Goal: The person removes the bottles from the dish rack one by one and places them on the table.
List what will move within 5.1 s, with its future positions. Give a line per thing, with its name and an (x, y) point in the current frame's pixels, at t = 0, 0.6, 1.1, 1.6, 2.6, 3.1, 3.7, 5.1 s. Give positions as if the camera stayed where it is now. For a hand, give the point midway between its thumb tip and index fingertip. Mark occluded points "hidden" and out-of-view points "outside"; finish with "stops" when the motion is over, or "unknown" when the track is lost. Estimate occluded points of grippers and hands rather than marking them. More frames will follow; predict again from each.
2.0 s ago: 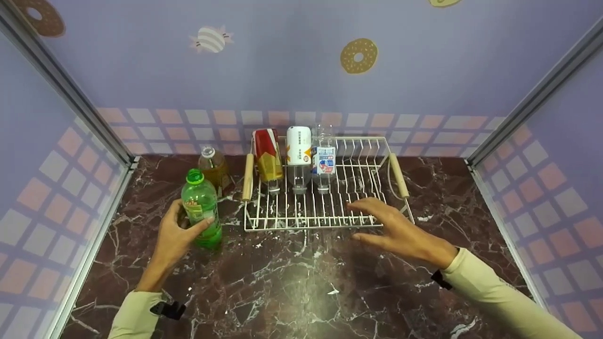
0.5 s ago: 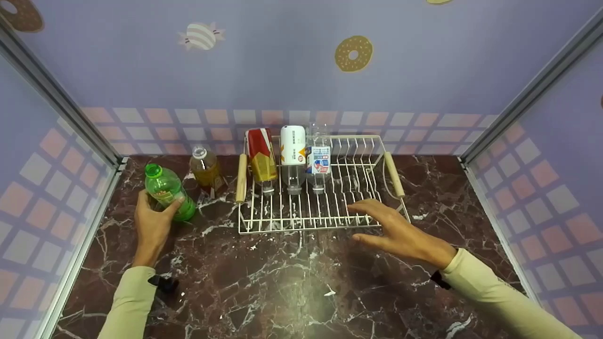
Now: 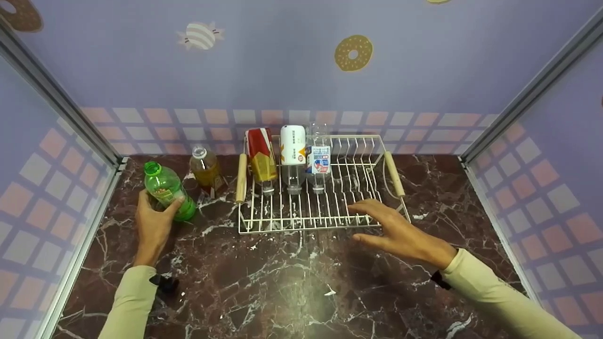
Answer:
left hand: (169, 189) (160, 219) (176, 228) (201, 228) (238, 217) (241, 211) (244, 208) (246, 204)
right hand: (348, 219) (353, 217) (353, 218) (354, 218) (353, 217) (353, 216) (352, 216) (343, 179)

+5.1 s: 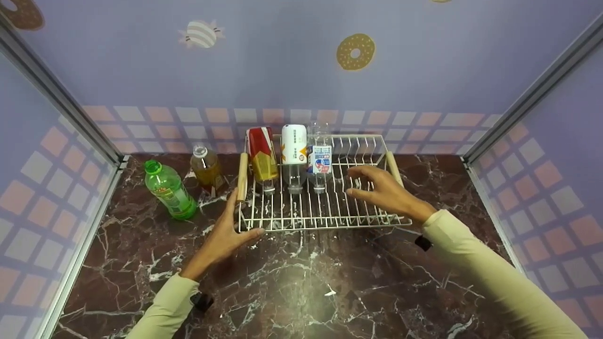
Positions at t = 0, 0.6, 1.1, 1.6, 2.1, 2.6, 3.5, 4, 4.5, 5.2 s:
clear bottle with blue label: (320, 159) (320, 159) (320, 159) (319, 159) (320, 157) (320, 158) (342, 167) (350, 174) (351, 184) (345, 196)
right hand: (344, 179) (333, 162) (327, 156) (322, 155) (322, 153) (320, 154) (342, 167) (351, 175) (351, 187) (347, 202)

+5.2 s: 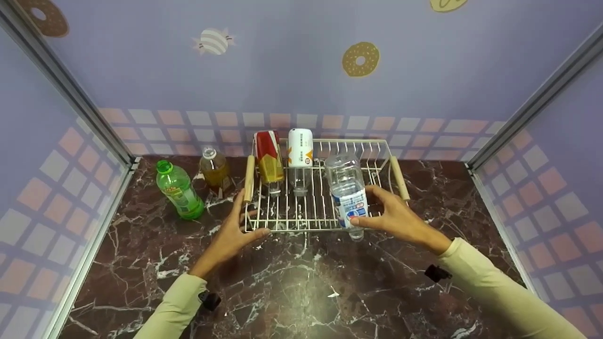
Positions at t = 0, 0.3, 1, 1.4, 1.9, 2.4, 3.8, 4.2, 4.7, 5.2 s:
clear bottle with blue label: (349, 197) (343, 201) (339, 206) (339, 211) (339, 220) (340, 228) (329, 251) (329, 255) stops
left hand: (253, 205) (253, 205) (249, 205) (245, 207) (252, 213) (264, 220) (305, 247) (312, 253) (319, 251) (323, 257)
right hand: (351, 204) (348, 208) (349, 211) (350, 213) (349, 217) (349, 220) (337, 240) (336, 244) (333, 248) (328, 255)

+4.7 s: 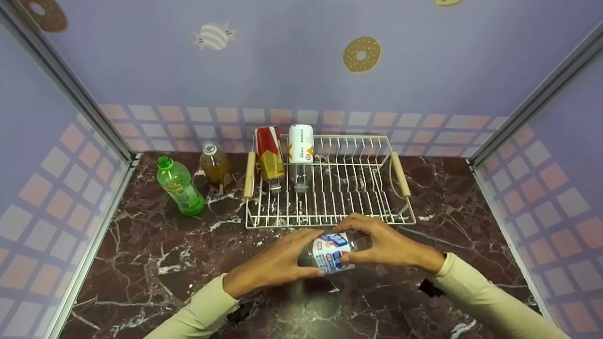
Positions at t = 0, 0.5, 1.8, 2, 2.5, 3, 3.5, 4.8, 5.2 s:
clear bottle with blue label: (331, 253) (329, 254) (309, 248) (299, 243) (270, 233) (232, 225) (206, 222) (168, 217) (169, 217)
left hand: (320, 246) (324, 252) (298, 249) (290, 244) (267, 233) (230, 224) (204, 220) (167, 216) (157, 220)
right hand: (334, 244) (329, 250) (332, 235) (334, 232) (340, 227) (343, 223) (343, 222) (346, 220) (353, 217)

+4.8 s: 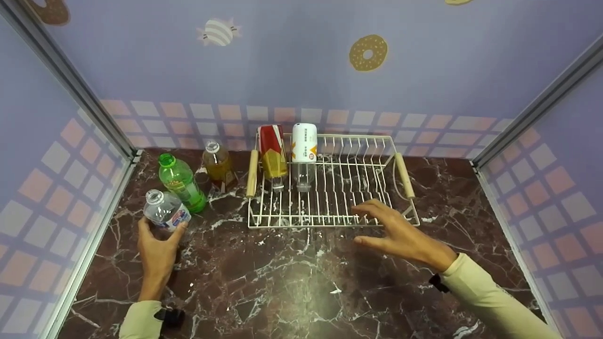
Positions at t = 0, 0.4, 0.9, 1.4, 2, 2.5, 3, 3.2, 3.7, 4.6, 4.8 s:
left hand: (168, 213) (158, 218) (167, 221) (201, 215) (234, 209) (250, 204) (255, 200) stops
right hand: (350, 221) (357, 218) (363, 211) (365, 204) (364, 198) (363, 196) (359, 196) (354, 192) (344, 173) (318, 152) (314, 152)

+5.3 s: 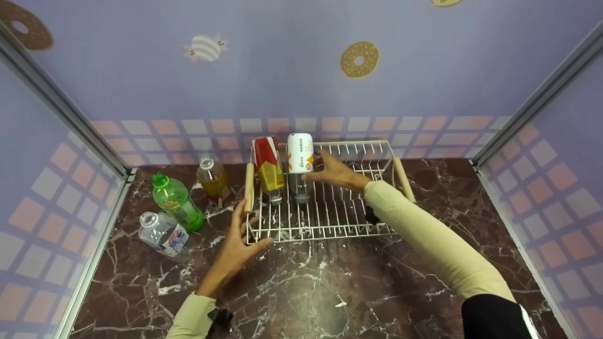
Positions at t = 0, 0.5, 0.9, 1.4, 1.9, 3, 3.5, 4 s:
clear bottle with white and orange label: (301, 166) (300, 166) (300, 166) (306, 163) (325, 163) (368, 187) (371, 199) (363, 208)
right hand: (305, 161) (301, 162) (301, 162) (307, 161) (325, 164) (367, 187) (372, 200) (370, 210)

